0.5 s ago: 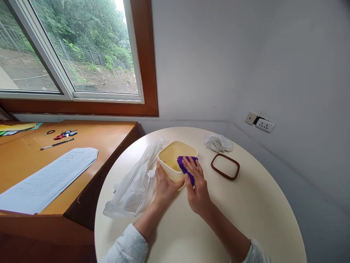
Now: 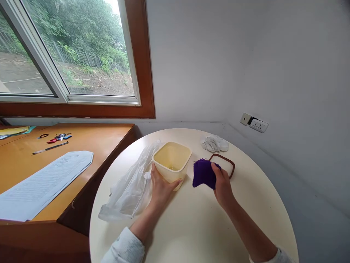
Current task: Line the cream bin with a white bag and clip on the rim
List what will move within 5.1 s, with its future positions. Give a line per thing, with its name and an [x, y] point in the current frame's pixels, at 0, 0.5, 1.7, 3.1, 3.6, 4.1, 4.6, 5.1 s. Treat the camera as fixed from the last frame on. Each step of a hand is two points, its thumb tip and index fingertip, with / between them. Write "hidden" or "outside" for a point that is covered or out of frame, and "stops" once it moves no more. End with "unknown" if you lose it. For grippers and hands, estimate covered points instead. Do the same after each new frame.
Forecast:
cream plastic bin: hidden [172, 160] [174, 149] stops
purple cloth: [204, 174] [213, 176] [211, 179] [200, 188] [192, 172] [180, 181] [176, 200] [189, 201]
brown bin rim: [224, 165] [224, 165] [215, 166] [181, 183] [188, 192] [188, 192] [182, 185] [183, 184]
right hand: [212, 163]/[207, 163] [213, 168]/[211, 166] [212, 176]/[211, 174] [203, 175]/[197, 174] [193, 172]/[192, 164] [178, 185]/[172, 177] [178, 199]/[169, 201] [189, 200]/[185, 207]

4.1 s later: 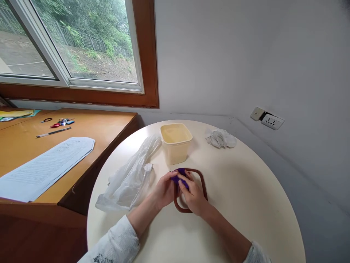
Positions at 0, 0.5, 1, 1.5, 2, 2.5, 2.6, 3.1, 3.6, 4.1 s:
purple cloth: [181, 178] [175, 197] [190, 200] [201, 191] [217, 170] [187, 174] [191, 173] [197, 172] [197, 182] [201, 191]
brown bin rim: [190, 191] [184, 182] [185, 181] [185, 181] [193, 188] [193, 194] [193, 192] [190, 188] [188, 185] [188, 185]
left hand: [178, 174]/[183, 172] [174, 169]/[178, 165] [174, 169]/[171, 173] [175, 169]/[170, 176] [183, 184]/[185, 171] [184, 193]/[189, 171] [183, 192]/[190, 170] [180, 188]/[184, 166] [178, 186]/[180, 165] [177, 185]/[179, 165]
right hand: [179, 181]/[173, 172] [178, 197]/[169, 197] [190, 198]/[185, 205] [201, 188]/[200, 196] [225, 165]/[218, 159] [188, 182]/[185, 165] [193, 179]/[190, 163] [198, 177]/[196, 163] [202, 189]/[197, 174] [205, 204]/[199, 187]

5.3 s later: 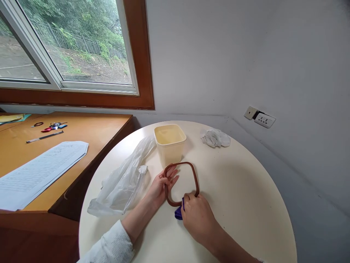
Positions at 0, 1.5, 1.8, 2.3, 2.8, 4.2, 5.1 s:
purple cloth: [179, 212] [174, 218] [177, 209] [205, 181] [227, 173] [232, 177] [232, 177]
brown bin rim: [182, 184] [182, 182] [182, 182] [181, 183] [182, 185] [185, 188] [231, 175]
left hand: [170, 186]/[174, 166] [170, 186]/[174, 165] [169, 187]/[173, 166] [169, 186]/[173, 166] [171, 186]/[174, 166] [176, 181]/[178, 166] [175, 176]/[180, 169]
right hand: [188, 208]/[186, 210] [175, 205]/[166, 202] [178, 198]/[168, 196] [207, 174]/[199, 166] [228, 168]/[229, 159] [199, 180]/[206, 188] [247, 176]/[252, 186]

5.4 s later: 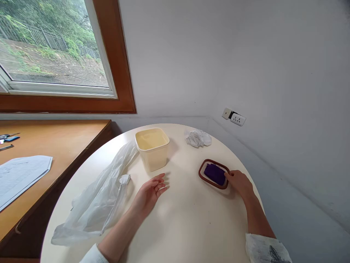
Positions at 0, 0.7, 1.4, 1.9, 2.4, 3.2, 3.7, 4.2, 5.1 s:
brown bin rim: [214, 175] [213, 179] [221, 188] stops
large white plastic bag: [97, 199] [97, 199] [97, 199] [103, 204] [89, 239] [83, 225] [87, 262] [149, 188] [182, 111]
left hand: [159, 182]/[164, 175] [168, 198]/[168, 201] [123, 165]/[115, 156] [117, 177]/[114, 177] [117, 186]/[115, 186] [103, 169]/[92, 178] unknown
right hand: [227, 174]/[231, 181] [218, 171]/[224, 180] [197, 180]/[202, 188] [185, 190]/[192, 198] [134, 211]/[131, 187] [152, 200]/[145, 200] [117, 238]/[110, 212] unknown

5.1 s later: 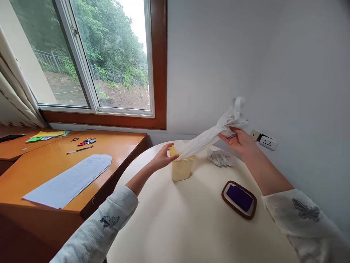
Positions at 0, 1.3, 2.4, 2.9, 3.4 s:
large white plastic bag: [211, 135] [194, 156] [192, 162] [191, 168] [189, 186]
left hand: [180, 154]/[175, 144] [182, 172]/[188, 160] [161, 140]/[170, 143] [136, 159]/[153, 157] [155, 187]/[157, 177]
right hand: [229, 127]/[232, 121] [202, 147]/[195, 145] [215, 148]/[211, 147] [236, 165]/[228, 160] unknown

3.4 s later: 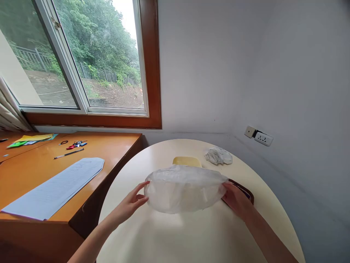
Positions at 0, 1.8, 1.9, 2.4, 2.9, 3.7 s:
cream plastic bin: [186, 172] [186, 172] [186, 172] [187, 179] stops
left hand: [148, 194]/[151, 181] [168, 171]/[167, 165] [165, 165]/[163, 157] [186, 193]/[177, 166] [181, 208]/[182, 182] [187, 191]/[189, 184]

